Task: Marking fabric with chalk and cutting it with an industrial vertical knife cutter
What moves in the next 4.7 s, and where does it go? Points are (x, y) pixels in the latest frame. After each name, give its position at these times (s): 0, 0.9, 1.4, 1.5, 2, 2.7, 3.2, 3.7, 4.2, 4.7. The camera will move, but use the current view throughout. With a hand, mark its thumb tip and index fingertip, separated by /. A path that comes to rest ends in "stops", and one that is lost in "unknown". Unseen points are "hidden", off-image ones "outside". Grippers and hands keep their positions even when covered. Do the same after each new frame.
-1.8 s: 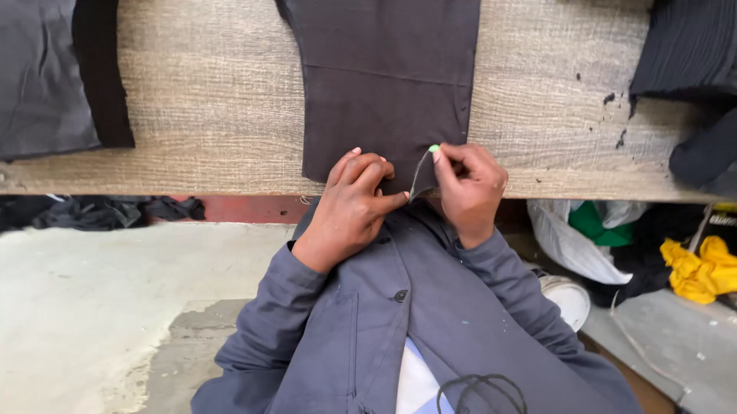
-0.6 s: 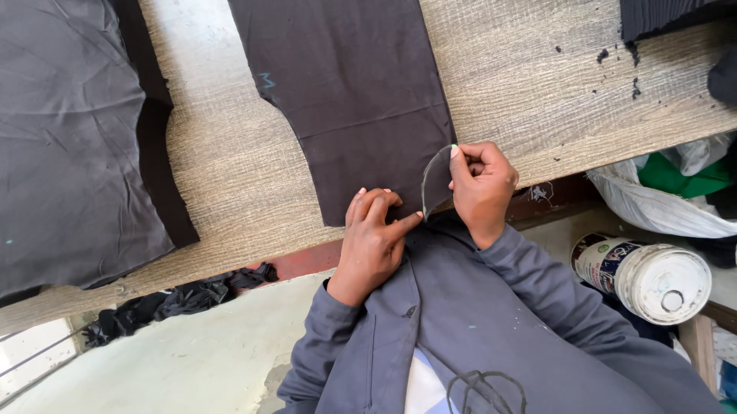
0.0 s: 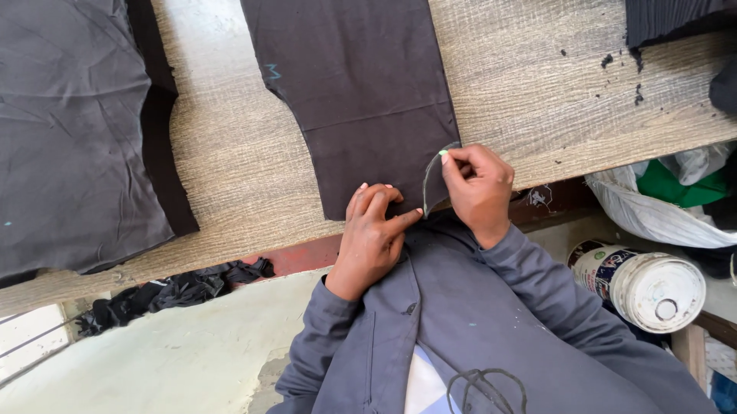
small green chalk: (443, 153) (425, 185) (424, 211) (424, 182) (438, 160) (504, 164) hidden hidden hidden hidden
narrow stack of dark fabric panels marked M: (359, 101) (359, 101) (359, 101) (359, 101) (359, 101) (359, 101) (385, 97) (423, 92) (428, 85) (418, 92)
right hand: (448, 153)/(449, 150) (430, 184)/(429, 183) (428, 207)/(427, 209) (429, 184)/(427, 182) (444, 160)/(444, 155) (509, 169)/(513, 163) (488, 198)/(472, 174) (487, 159)/(485, 166) (487, 168)/(488, 174) (491, 165)/(490, 177)

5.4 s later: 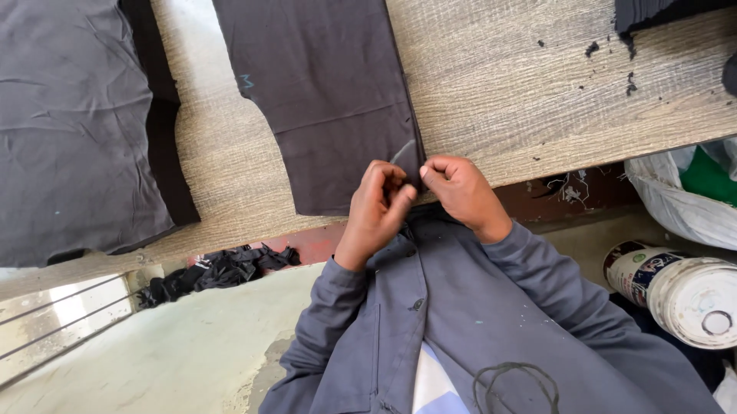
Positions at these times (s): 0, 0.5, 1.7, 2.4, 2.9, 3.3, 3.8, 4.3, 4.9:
narrow stack of dark fabric panels marked M: (324, 101) (336, 110) (353, 117) (349, 111) (349, 114) (350, 108) (355, 119) (356, 120) (345, 126)
left hand: (411, 187)/(403, 176) (412, 187)/(419, 187) (401, 181)/(422, 166) (420, 180)/(424, 182) (420, 179)/(419, 180) (417, 184)/(411, 148) (430, 180)/(424, 176) (426, 176)/(422, 177) (407, 179)/(405, 176)
right hand: (424, 166)/(421, 181) (443, 174)/(432, 171) (456, 177)/(439, 168) (424, 167)/(419, 176) (427, 163)/(428, 179) (420, 167)/(418, 174) (457, 173)/(435, 169) (453, 174)/(430, 167) (424, 168)/(422, 175)

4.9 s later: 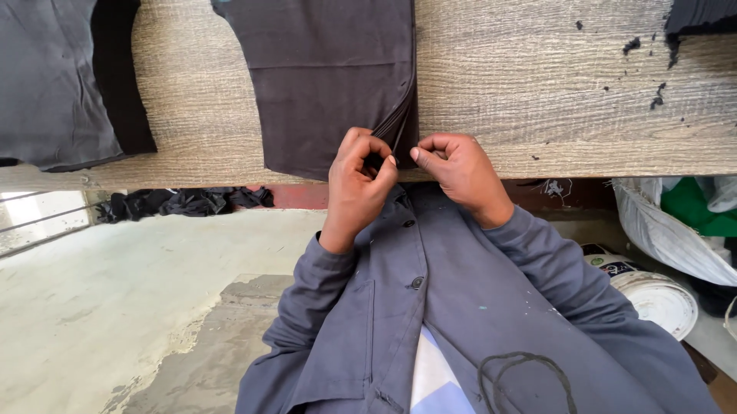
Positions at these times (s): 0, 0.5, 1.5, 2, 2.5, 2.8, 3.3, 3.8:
small green chalk: hidden (445, 162) (433, 165) (428, 167) (446, 165) hidden hidden hidden
narrow stack of dark fabric panels marked M: (328, 84) (316, 84) (321, 77) (318, 82) (323, 95) (325, 94) (321, 90) (316, 95)
left hand: (391, 159)/(389, 156) (377, 152)/(371, 158) (395, 158)/(397, 157) (393, 169)/(379, 152) (379, 159)/(386, 161) (404, 164)/(391, 159) (393, 158)/(395, 163) (385, 156)/(388, 161)
right hand: (413, 150)/(409, 158) (414, 146)/(402, 133) (410, 145)/(398, 150) (399, 152)/(392, 159) (427, 150)/(411, 137) (420, 155)/(403, 140) (399, 149)/(395, 155) (401, 141)/(396, 160)

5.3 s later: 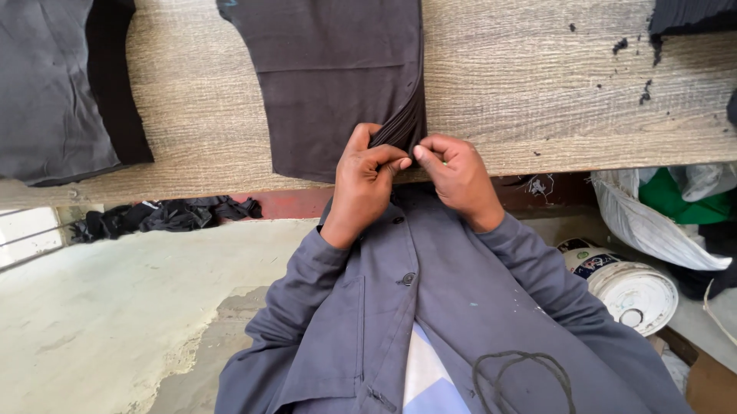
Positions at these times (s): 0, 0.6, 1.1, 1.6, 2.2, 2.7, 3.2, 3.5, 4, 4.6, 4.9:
left hand: (405, 150)/(408, 162) (407, 161)/(406, 158) (387, 155)/(400, 148) (408, 160)/(405, 157) (396, 153)/(396, 166) (404, 175)/(403, 173) (388, 156)/(401, 155) (408, 157)/(402, 159) (405, 155)/(404, 156) (405, 167)/(408, 157) (401, 177)/(409, 176)
right hand: (412, 146)/(410, 155) (413, 148)/(412, 156) (446, 158)/(426, 145) (426, 153)/(415, 151) (411, 147)/(405, 152) (404, 150)/(396, 151) (435, 149)/(424, 144) (426, 162)/(416, 154) (435, 146)/(423, 145) (423, 153)/(410, 151) (409, 165)/(404, 153)

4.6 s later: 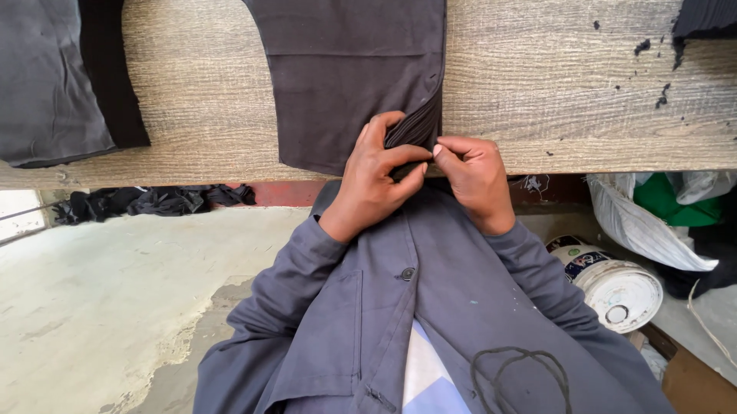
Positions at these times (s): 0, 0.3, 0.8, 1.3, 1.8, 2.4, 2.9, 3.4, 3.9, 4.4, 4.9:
left hand: (426, 165)/(429, 155) (418, 174)/(426, 173) (423, 156)/(428, 153) (432, 147)/(432, 148) (423, 145)/(421, 156) (424, 158)/(423, 156) (416, 156)/(419, 158) (427, 154)/(425, 150) (434, 153)/(427, 154) (432, 155)/(427, 153) (427, 157)/(427, 157)
right hand: (440, 150)/(427, 147) (427, 162)/(421, 149) (457, 158)/(440, 143) (458, 147)/(444, 141) (442, 136)/(432, 149) (429, 142)/(420, 148) (438, 167)/(419, 144) (455, 163)/(438, 147) (459, 157)/(438, 142) (465, 156)/(446, 148) (433, 144)/(430, 158)

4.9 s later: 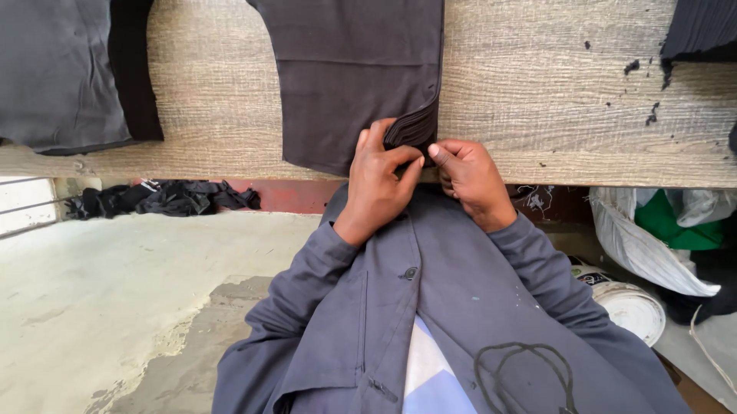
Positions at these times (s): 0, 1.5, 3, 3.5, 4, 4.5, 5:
small green chalk: hidden hidden (507, 163) (456, 163) hidden hidden hidden
narrow stack of dark fabric panels marked M: (357, 84) (358, 89) (411, 84) (381, 108) (368, 106) (355, 102) (350, 105)
left hand: (422, 158)/(422, 158) (416, 157)/(423, 154) (435, 151)/(456, 144) (425, 151)/(431, 132) (409, 151)/(417, 138) (409, 157)/(413, 148) (330, 123)/(342, 110)
right hand: (428, 147)/(425, 160) (451, 162)/(439, 150) (489, 149)/(474, 142) (431, 153)/(423, 152) (429, 145)/(426, 156) (421, 144)/(422, 159) (417, 148)/(432, 166)

